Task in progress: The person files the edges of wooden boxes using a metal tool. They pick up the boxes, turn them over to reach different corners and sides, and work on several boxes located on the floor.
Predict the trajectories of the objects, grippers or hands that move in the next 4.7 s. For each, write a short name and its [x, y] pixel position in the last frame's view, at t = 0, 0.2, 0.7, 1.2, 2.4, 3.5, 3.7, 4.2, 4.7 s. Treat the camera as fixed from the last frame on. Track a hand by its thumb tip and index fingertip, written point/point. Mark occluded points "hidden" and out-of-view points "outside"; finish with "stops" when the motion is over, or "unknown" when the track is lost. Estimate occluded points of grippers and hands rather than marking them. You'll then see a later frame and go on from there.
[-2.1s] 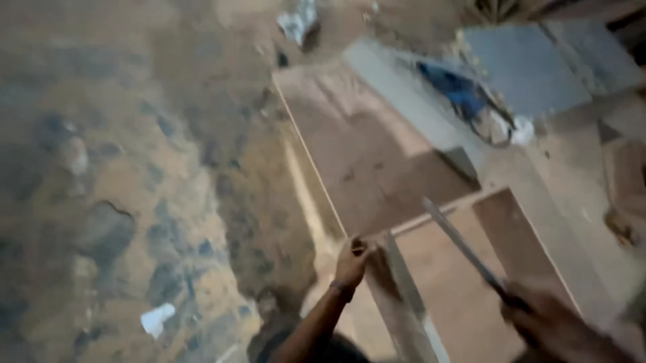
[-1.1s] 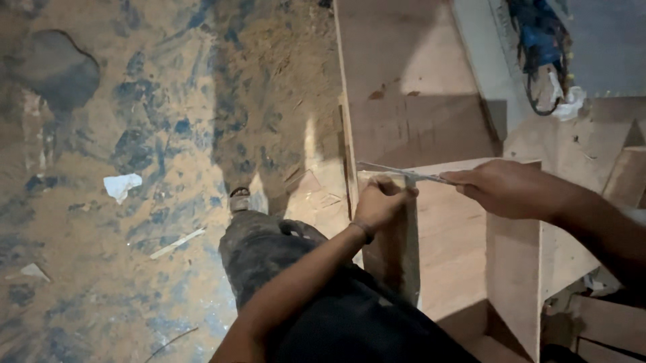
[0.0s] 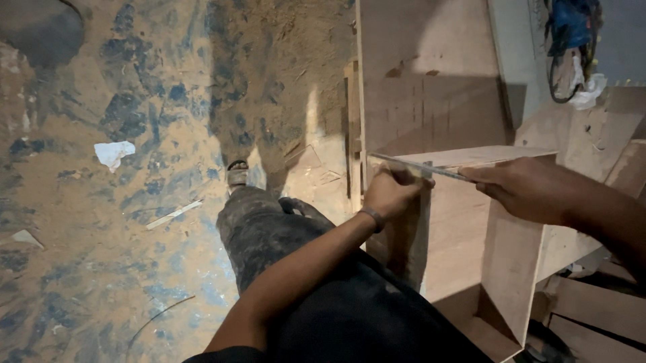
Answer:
flat metal file: [436, 170] [441, 169] [441, 169] [441, 169] [438, 170] [433, 169] [433, 168] [435, 169] [423, 169]
left hand: [430, 184]/[413, 189] [430, 183]/[415, 190] [431, 183]/[412, 189] [431, 184]/[419, 188] [433, 181]/[415, 185] [432, 183]/[410, 190] [432, 185]/[404, 179] [432, 184]/[405, 177] [431, 186]/[414, 184]
right hand: [486, 189]/[468, 176] [486, 189]/[467, 176] [485, 190]/[464, 173] [489, 190]/[467, 174] [491, 191]/[474, 172] [482, 195]/[461, 177] [483, 191]/[464, 175] [480, 194]/[466, 182] [458, 181]/[452, 175]

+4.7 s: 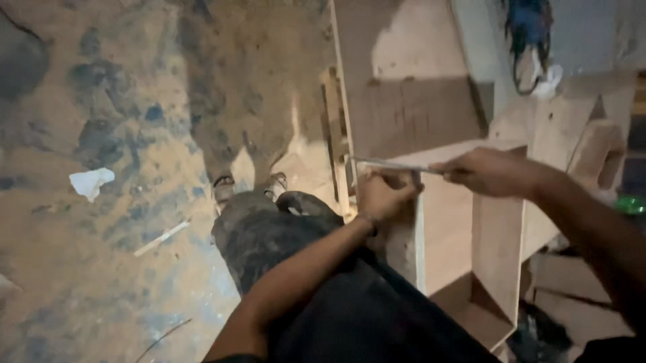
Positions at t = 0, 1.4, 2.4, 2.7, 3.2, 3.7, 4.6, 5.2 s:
flat metal file: [412, 167] [413, 154] [402, 166] [399, 162] [430, 129] [455, 153] [427, 187] [423, 189]
plywood drawer box with grey front panel: [449, 240] [454, 217] [454, 217] [456, 217] [459, 217] [477, 205] [462, 194] [456, 202]
left hand: [422, 184]/[405, 182] [419, 184]/[387, 177] [418, 185]/[399, 174] [419, 183]/[397, 175] [417, 183]/[392, 157] [408, 165]/[412, 164] [422, 187]/[391, 173] [422, 185]/[389, 168]
right hand: [446, 177]/[440, 171] [456, 171]/[443, 160] [434, 174]/[419, 165] [436, 174]/[422, 165] [463, 157]/[452, 145] [478, 180]/[464, 175] [503, 216]/[461, 187] [495, 216]/[451, 183]

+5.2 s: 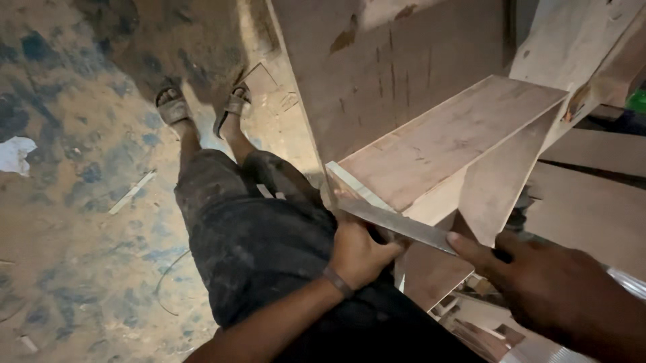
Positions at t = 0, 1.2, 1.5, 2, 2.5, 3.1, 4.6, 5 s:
flat metal file: [414, 230] [452, 195] [437, 220] [409, 234] [405, 240] [419, 234] [409, 249] [402, 255]
plywood drawer box with grey front panel: [454, 197] [442, 197] stops
left hand: [411, 240]/[372, 196] [402, 196]/[391, 191] [369, 188]/[371, 180] [338, 199]/[336, 195] [372, 203]/[365, 195] [382, 216]/[351, 189] [399, 178]/[376, 185] [394, 179]/[350, 173]
right hand: [497, 291]/[450, 227] [465, 249]/[456, 218] [452, 265]/[433, 268] [439, 279]/[419, 262] [439, 291]/[420, 262] [448, 292]/[428, 280] [447, 303]/[432, 279] [441, 309]/[425, 281]

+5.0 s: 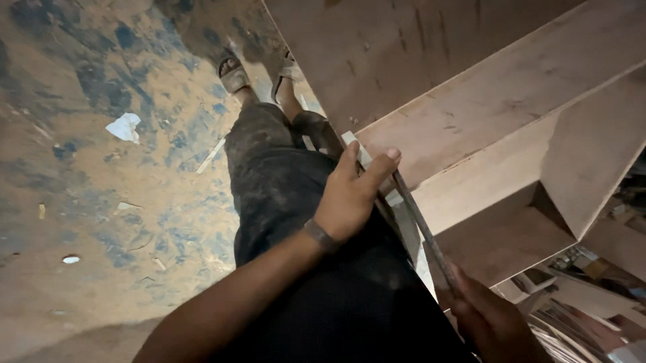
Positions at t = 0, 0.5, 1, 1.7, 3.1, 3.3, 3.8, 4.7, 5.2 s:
flat metal file: [426, 234] [408, 226] [411, 238] [405, 230] [428, 269] [426, 269] [423, 261] [417, 258] [418, 268]
plywood drawer box with grey front panel: [495, 166] [497, 160] [497, 170] [489, 164] [495, 185] [495, 188] [493, 185] stops
left hand: [393, 155]/[361, 144] [394, 153]/[366, 132] [412, 174]/[376, 146] [413, 177]/[383, 141] [411, 201]/[382, 162] [418, 207]/[386, 168] [426, 212]/[400, 184] [417, 216]/[387, 189] [426, 240]/[400, 215]
right hand: [460, 297]/[451, 264] [433, 270]/[426, 247] [447, 291]/[432, 259] [437, 278]/[425, 245] [454, 307]/[438, 265] [448, 311]/[434, 269] [451, 309]/[440, 267] [433, 297]/[424, 260] [434, 305]/[424, 270]

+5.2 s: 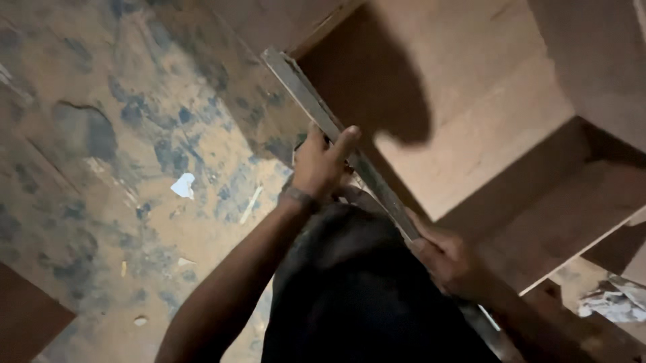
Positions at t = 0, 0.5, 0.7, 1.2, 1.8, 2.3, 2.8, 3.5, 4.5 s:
flat metal file: [389, 200] [410, 224] [410, 221] [412, 219] [427, 242] [435, 254] [448, 282] [474, 298] [479, 301]
plywood drawer box with grey front panel: [469, 106] [474, 120] [476, 120] [484, 114] [490, 127] [493, 137] [501, 168] [513, 184] [511, 167]
left hand: [353, 128]/[336, 125] [379, 154]/[366, 158] [380, 155]/[374, 159] [374, 145]/[372, 157] [392, 175]/[385, 188] [401, 192]/[393, 197] [427, 225]/[410, 226] [447, 245]/[428, 236] [444, 233]/[431, 236]
right hand: [417, 240]/[404, 208] [437, 266]/[420, 250] [436, 258]/[425, 254] [442, 251]/[427, 218] [461, 278]/[440, 245] [465, 287]/[451, 257] [475, 313]/[468, 284] [507, 336]/[488, 302] [505, 338]/[490, 304]

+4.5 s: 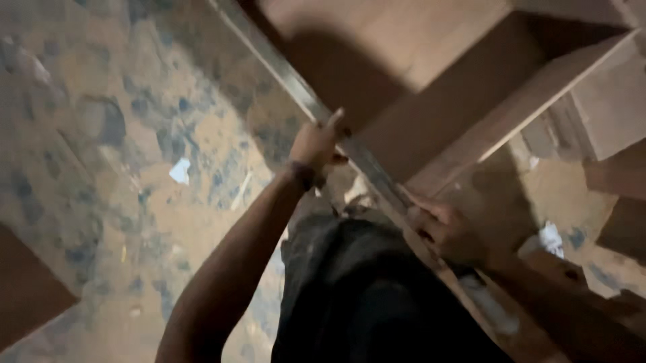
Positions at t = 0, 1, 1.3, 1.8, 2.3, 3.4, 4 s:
flat metal file: [386, 187] [410, 218] [430, 232] [432, 240] [432, 234] [457, 190] [457, 200]
plywood drawer box with grey front panel: [414, 45] [412, 82] [416, 84] [407, 100] [407, 96] [403, 42] [403, 42]
left hand: [343, 114]/[345, 136] [369, 155]/[376, 171] [392, 187]/[384, 187] [394, 187]/[394, 200] [405, 187]/[396, 195] [395, 181]/[391, 183] unknown
right hand: [413, 225]/[402, 194] [441, 254]/[438, 264] [462, 277]/[446, 265] [466, 279]/[452, 258] [460, 270]/[446, 261] [453, 230]/[457, 207] [443, 231]/[461, 211]

